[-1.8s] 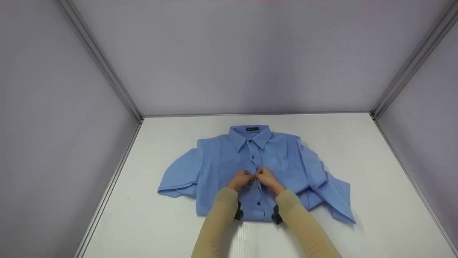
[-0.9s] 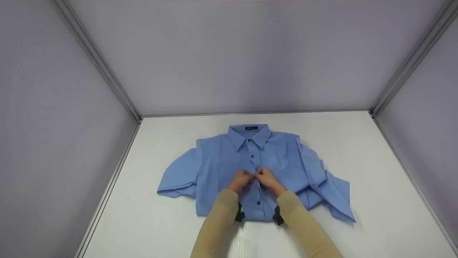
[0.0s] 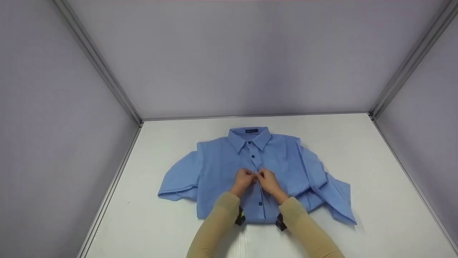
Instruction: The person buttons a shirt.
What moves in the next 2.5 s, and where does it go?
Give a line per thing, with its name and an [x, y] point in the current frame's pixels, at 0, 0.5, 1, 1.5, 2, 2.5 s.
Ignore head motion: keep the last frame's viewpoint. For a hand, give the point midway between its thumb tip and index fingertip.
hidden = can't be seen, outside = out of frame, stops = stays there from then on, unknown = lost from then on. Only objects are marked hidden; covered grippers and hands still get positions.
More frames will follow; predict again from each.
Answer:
left hand: [253, 177] [254, 174] [251, 175] [251, 171] [225, 176] [162, 189]
right hand: [256, 175] [257, 174] [255, 176] [257, 171] [269, 176] [332, 183]

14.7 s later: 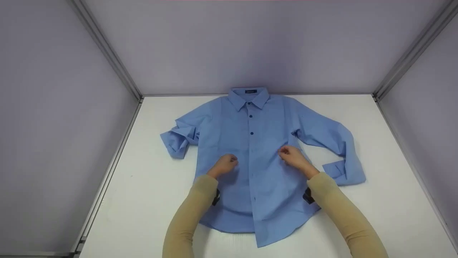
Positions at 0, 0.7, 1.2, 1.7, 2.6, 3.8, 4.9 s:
left hand: [237, 159] [252, 150] [254, 152] [251, 150] [250, 152] [249, 145] [249, 143]
right hand: [278, 153] [255, 149] [259, 150] [262, 152] [258, 149] [257, 142] [254, 142]

